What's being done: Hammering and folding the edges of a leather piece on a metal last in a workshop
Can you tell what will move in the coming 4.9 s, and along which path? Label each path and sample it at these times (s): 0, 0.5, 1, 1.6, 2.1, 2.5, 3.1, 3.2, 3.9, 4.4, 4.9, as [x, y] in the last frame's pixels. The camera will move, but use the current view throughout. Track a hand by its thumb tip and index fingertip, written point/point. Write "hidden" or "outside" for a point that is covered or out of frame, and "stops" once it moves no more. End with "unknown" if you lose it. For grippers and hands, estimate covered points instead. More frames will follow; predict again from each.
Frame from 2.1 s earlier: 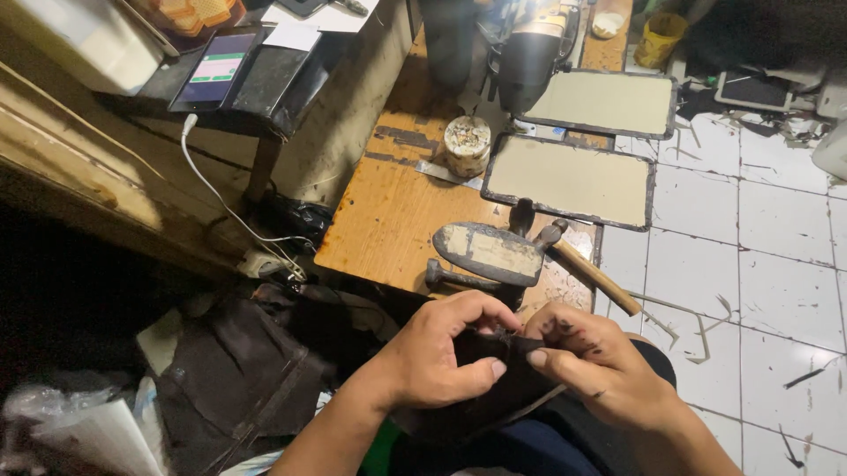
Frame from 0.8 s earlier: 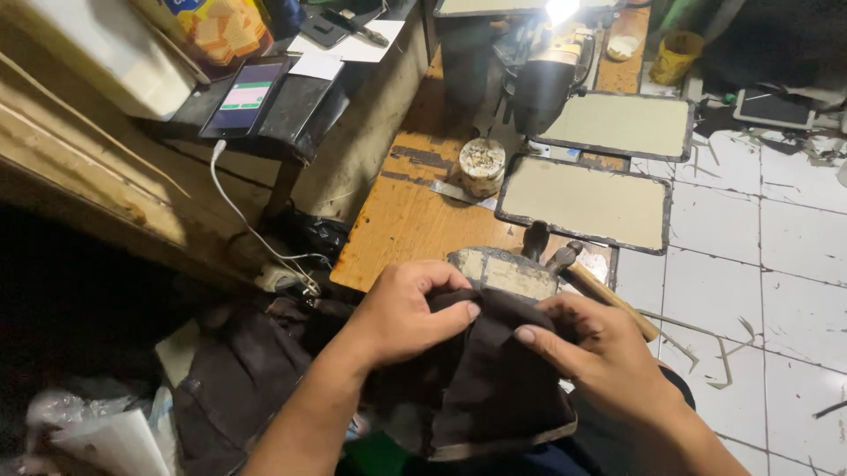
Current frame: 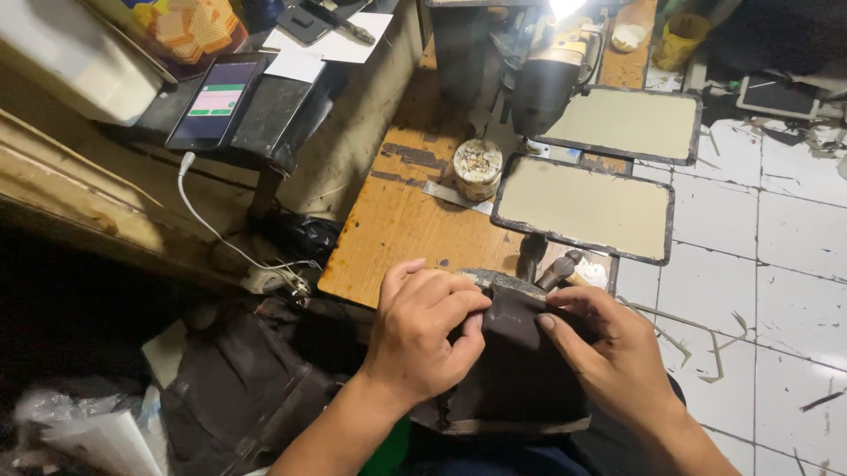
dark brown leather piece: [503, 368] [510, 369] [517, 352] [516, 348] [524, 348] [520, 355] [512, 352] [510, 351] [507, 355] [508, 357] [509, 364]
wooden-handled hammer: [580, 283] [580, 283] [580, 283] [589, 291] [597, 299] [596, 294] [617, 314] [606, 323] [572, 322] [549, 324] [552, 328]
left hand: [472, 313]/[486, 309] [498, 340]/[495, 308] [525, 359]/[498, 301] [524, 362]/[498, 313] [527, 363]/[499, 312] [529, 368]/[499, 315] [528, 364]/[495, 313] [527, 364]/[496, 312] [524, 366]/[492, 307] [525, 367]/[493, 311] [525, 380]/[498, 319]
right hand: [545, 321]/[547, 305] [546, 325]/[548, 309] [533, 303]/[532, 283] [498, 284]/[505, 272] [598, 328]/[620, 307] [608, 317]/[622, 321] [625, 350]/[632, 314] [603, 357]/[613, 318] [583, 353]/[586, 310] [572, 358]/[567, 315] [579, 362]/[571, 323]

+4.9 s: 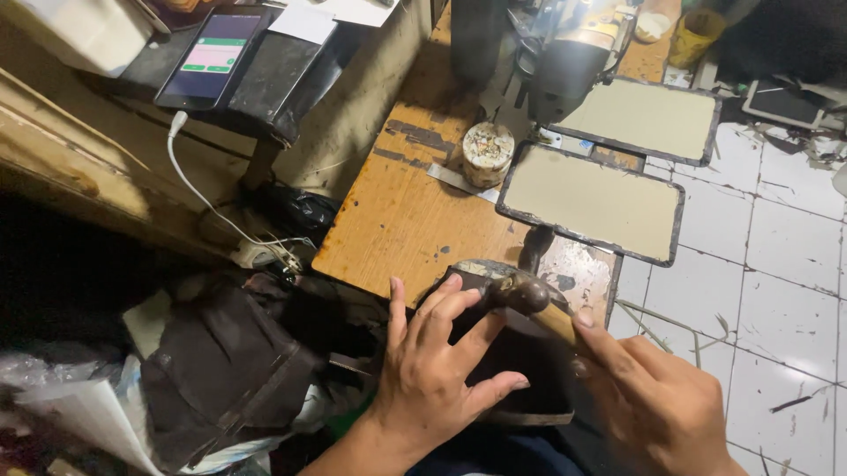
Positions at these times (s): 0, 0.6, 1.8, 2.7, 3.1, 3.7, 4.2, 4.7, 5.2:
dark brown leather piece: [513, 360] [526, 360] [461, 405] outside outside outside outside outside outside
wooden-handled hammer: [559, 324] [573, 314] [594, 313] stops
left hand: [528, 377]/[505, 312] [515, 353]/[501, 318] [480, 449]/[488, 442] outside outside outside outside [480, 429]/[473, 427] [497, 407]/[490, 404]
right hand: [585, 361]/[582, 321] [598, 357]/[603, 312] [499, 465]/[491, 419] outside outside outside [637, 466]/[636, 439] [527, 431]/[528, 440] [528, 416]/[534, 411]

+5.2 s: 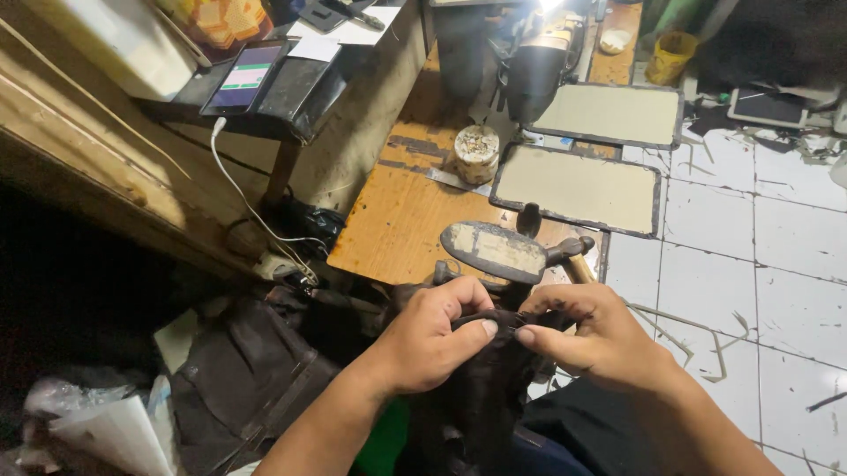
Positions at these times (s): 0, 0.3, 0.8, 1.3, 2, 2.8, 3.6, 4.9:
dark brown leather piece: [474, 394] [479, 387] [478, 384] [482, 386] [484, 395] [481, 410] [488, 404] [491, 291]
left hand: [487, 325]/[483, 326] [489, 322]/[486, 322] [485, 317]/[482, 318] [490, 319]/[490, 317] [497, 336]/[497, 322] [508, 355]/[503, 340] [494, 351]/[500, 339] [468, 226]/[481, 217]
right hand: [516, 334]/[522, 333] [523, 331]/[529, 339] [523, 342]/[513, 326] [523, 335]/[517, 326] [523, 336]/[520, 336] [523, 345]/[523, 344] [518, 347]/[518, 343] [530, 247]/[541, 240]

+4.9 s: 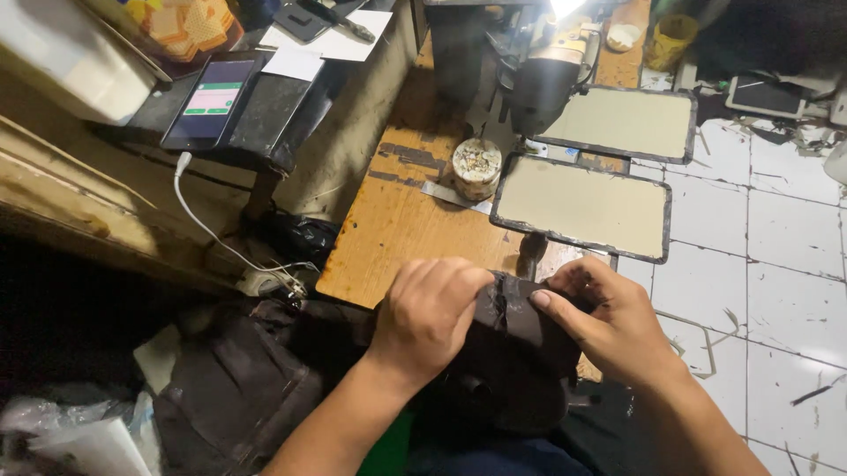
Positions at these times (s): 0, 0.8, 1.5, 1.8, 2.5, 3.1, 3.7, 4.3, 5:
dark brown leather piece: [500, 354] [503, 346] [506, 342] [519, 353] [522, 357] [520, 363] [519, 364] [517, 365] [524, 371]
left hand: [476, 287]/[490, 278] [531, 363]/[510, 305] [526, 351]/[503, 309] [514, 313]/[501, 297] [511, 319]/[502, 302] [498, 309]/[500, 300] [495, 313]/[496, 304] [503, 313]/[498, 305] [503, 313]/[501, 309]
right hand: [541, 297]/[552, 287] [522, 291]/[522, 283] [519, 299]/[520, 284] [517, 299]/[521, 286] [516, 297]/[522, 293] [522, 300]/[520, 306] [516, 310]/[520, 308] stops

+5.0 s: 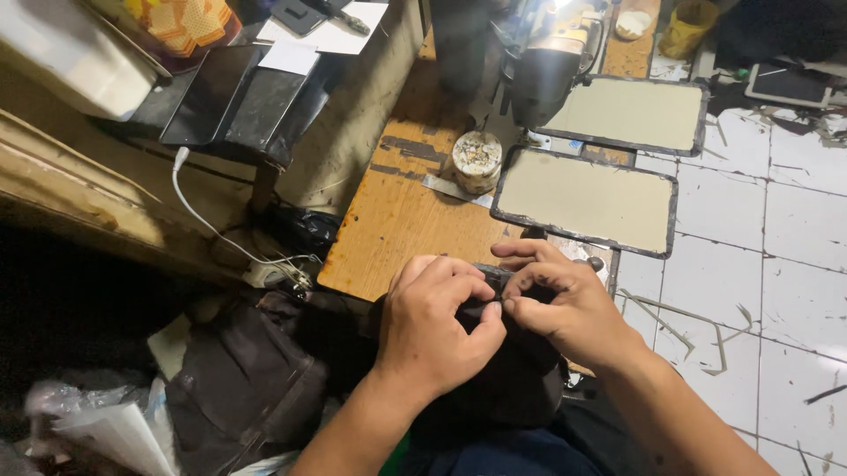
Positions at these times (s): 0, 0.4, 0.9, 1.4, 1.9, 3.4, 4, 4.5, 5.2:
dark brown leather piece: [510, 364] [505, 365] [503, 363] [500, 364] [505, 363] [510, 322] [501, 324] [491, 323] [497, 333]
wooden-handled hammer: [594, 266] [594, 266] [594, 266] [594, 266] [594, 266] [597, 293] [573, 304] [565, 298] [538, 312]
left hand: [489, 306]/[487, 302] [484, 303]/[485, 302] [482, 300]/[484, 301] [488, 299]/[482, 297] [488, 298]/[486, 298] [499, 340]/[500, 288] [500, 336]/[493, 288] [499, 339]/[489, 287] [509, 355]/[490, 302]
right hand: [512, 306]/[510, 307] [510, 305]/[508, 308] [510, 296]/[508, 300] [512, 299]/[508, 302] [505, 296]/[509, 293] [588, 313]/[598, 288] [584, 329]/[580, 280] [568, 323]/[564, 281] [568, 332]/[542, 291]

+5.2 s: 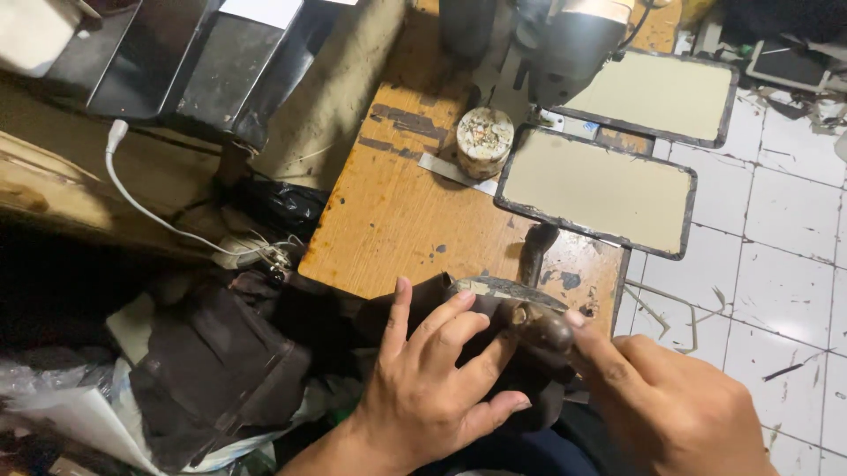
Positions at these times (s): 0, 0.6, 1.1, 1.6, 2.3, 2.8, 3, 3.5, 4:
dark brown leather piece: [519, 370] [519, 372] [518, 395] [482, 403] outside outside outside outside outside
wooden-handled hammer: [569, 349] [579, 327] [618, 309] [627, 328] stops
left hand: [531, 395]/[513, 334] [506, 362]/[506, 336] [488, 365]/[486, 362] outside outside/[497, 467] outside outside outside outside
right hand: [600, 369]/[575, 323] [615, 354]/[604, 303] [624, 337]/[628, 300] outside/[548, 446] outside outside outside outside outside

